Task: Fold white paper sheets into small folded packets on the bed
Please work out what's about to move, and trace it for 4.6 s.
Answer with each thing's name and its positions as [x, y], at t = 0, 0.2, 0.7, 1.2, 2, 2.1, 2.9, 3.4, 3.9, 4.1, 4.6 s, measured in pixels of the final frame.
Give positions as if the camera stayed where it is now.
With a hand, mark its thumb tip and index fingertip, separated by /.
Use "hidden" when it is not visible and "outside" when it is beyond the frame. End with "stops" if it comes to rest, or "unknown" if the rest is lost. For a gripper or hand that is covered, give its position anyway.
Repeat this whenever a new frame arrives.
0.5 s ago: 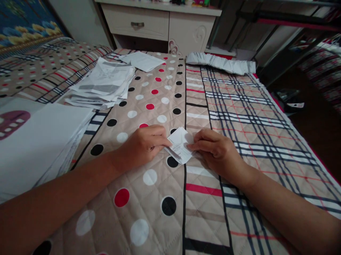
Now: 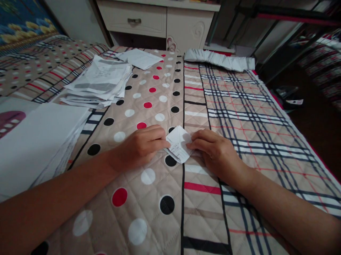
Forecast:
small folded white paper: [179, 145] [180, 145] [178, 145] [178, 147] [180, 149] [180, 149] [179, 146] [181, 150] [181, 141] [199, 109] [188, 152]
left hand: [162, 143]/[170, 148] [166, 146]/[173, 149] [170, 139]/[176, 142] [164, 145]/[175, 153] [170, 155]/[179, 159] [167, 155]/[179, 159] [177, 172]/[178, 162] [171, 175]/[170, 154] [182, 159]/[179, 166] [189, 124]/[186, 139] [174, 174]/[156, 177]
right hand: [192, 149]/[189, 151] [197, 145]/[192, 151] [191, 146]/[185, 146] [187, 156]/[183, 157] [190, 157]/[186, 160] [190, 156]/[186, 160] [181, 188]/[178, 156] [187, 190]/[198, 151] [201, 153]/[196, 145] [215, 139]/[213, 120] [190, 145]/[194, 148]

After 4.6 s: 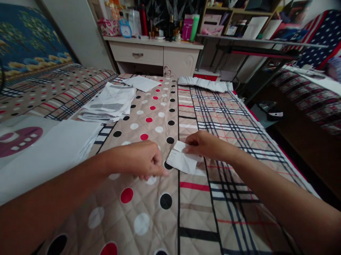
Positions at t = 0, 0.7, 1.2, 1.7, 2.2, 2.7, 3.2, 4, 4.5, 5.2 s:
left hand: [172, 173]/[157, 176] [177, 146]/[179, 139] [177, 149]/[179, 150] [177, 154]/[178, 157] [172, 154]/[179, 159] [174, 148]/[177, 144] [179, 148]/[179, 144] [172, 156]/[178, 160] [177, 167]/[178, 165] [183, 162]/[177, 152]
right hand: [184, 152]/[187, 154] [185, 146]/[188, 147] [190, 152]/[189, 153] [196, 155]/[188, 158] [195, 159]/[188, 162] [190, 150]/[188, 151] [187, 150]/[187, 150] [191, 161]/[184, 163] [187, 169]/[184, 170] [185, 162]/[191, 153]

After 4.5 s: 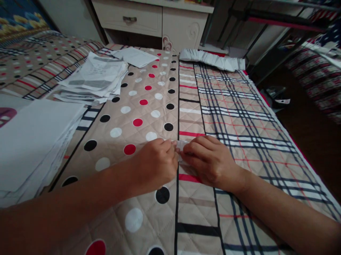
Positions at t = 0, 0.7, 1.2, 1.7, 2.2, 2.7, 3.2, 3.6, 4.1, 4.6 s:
left hand: [175, 158]/[177, 155] [182, 152]/[175, 141] [178, 156]/[181, 143] [181, 148]/[184, 142] [177, 140]/[180, 137] [172, 138]/[179, 139] [173, 138]/[178, 141] [175, 142]/[176, 145] [173, 145]/[176, 147] [173, 145]/[176, 148]
right hand: [187, 160]/[183, 161] [185, 152]/[192, 142] [188, 154]/[183, 141] [188, 146]/[181, 142] [190, 141]/[190, 142] [193, 140]/[186, 142] [192, 142]/[184, 141] [190, 145]/[184, 145] [190, 148]/[184, 145] [191, 150]/[185, 147]

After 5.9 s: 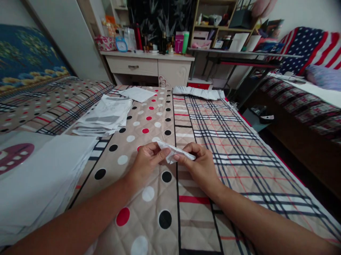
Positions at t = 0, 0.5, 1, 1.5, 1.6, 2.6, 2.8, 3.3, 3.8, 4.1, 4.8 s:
small folded white paper: [173, 152] [168, 150] [165, 150] [167, 151] [167, 151] [167, 152] [169, 154] [170, 164] [169, 166] [169, 163] [167, 163]
left hand: [173, 150]/[170, 152] [168, 144]/[167, 148] [166, 145]/[165, 147] [171, 147]/[170, 151] [172, 148]/[170, 150] [174, 151]/[172, 152] [175, 152]/[173, 157] [170, 148]/[171, 146] [168, 146]/[168, 148] [169, 145]/[171, 146] [171, 144]/[169, 149]
right hand: [174, 155]/[184, 159] [174, 158]/[177, 168] [174, 158]/[178, 169] [178, 158]/[182, 173] [177, 158]/[182, 173] [176, 158]/[184, 174] [174, 160]/[185, 175] [174, 164]/[185, 179] [173, 167]/[187, 180] [176, 167]/[188, 179] [172, 163]/[184, 178]

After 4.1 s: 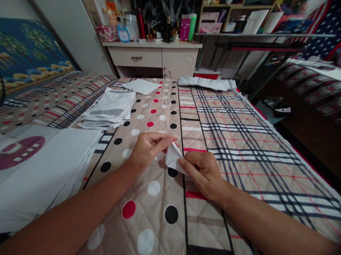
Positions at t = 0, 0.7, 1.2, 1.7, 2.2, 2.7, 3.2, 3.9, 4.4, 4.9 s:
small folded white paper: [175, 158] [173, 157] [177, 139] [178, 142] [189, 160] [185, 150] [184, 150] [187, 154] [189, 160] [188, 160]
left hand: [175, 138]/[177, 140] [177, 138]/[174, 143] [179, 141]/[176, 154] [180, 144]/[172, 164] [187, 156]/[179, 172] [183, 148]/[177, 165] [180, 143]/[173, 161] [184, 145]/[176, 163] [187, 150]/[176, 168] [186, 151]/[175, 167]
right hand: [182, 162]/[196, 175] [178, 158]/[192, 174] [181, 150]/[187, 162] [182, 148]/[189, 165] [188, 143]/[193, 161] [183, 146]/[185, 155] [189, 144]/[189, 160] [191, 142]/[187, 157] stops

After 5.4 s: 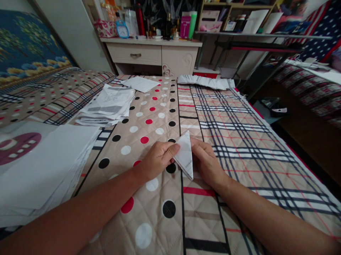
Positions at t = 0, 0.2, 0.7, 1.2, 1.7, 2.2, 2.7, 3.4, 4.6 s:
small folded white paper: [184, 154] [179, 151] [184, 147] [183, 151] [178, 143] [178, 148] [179, 147] [179, 143] [181, 153]
left hand: [182, 144]/[173, 160] [177, 139]/[172, 155] [175, 147]/[189, 146] [179, 156]/[181, 153] [182, 151]/[176, 153] [185, 153]/[179, 135] [185, 155]/[181, 144] [178, 140]/[181, 143] [183, 151]/[182, 155]
right hand: [187, 142]/[183, 150] [179, 151]/[178, 147] [184, 149]/[183, 144] [186, 148]/[189, 133] [181, 147]/[182, 140] [181, 145]/[183, 149] [181, 147]/[184, 147] [179, 150]/[178, 153] [182, 147]/[185, 151]

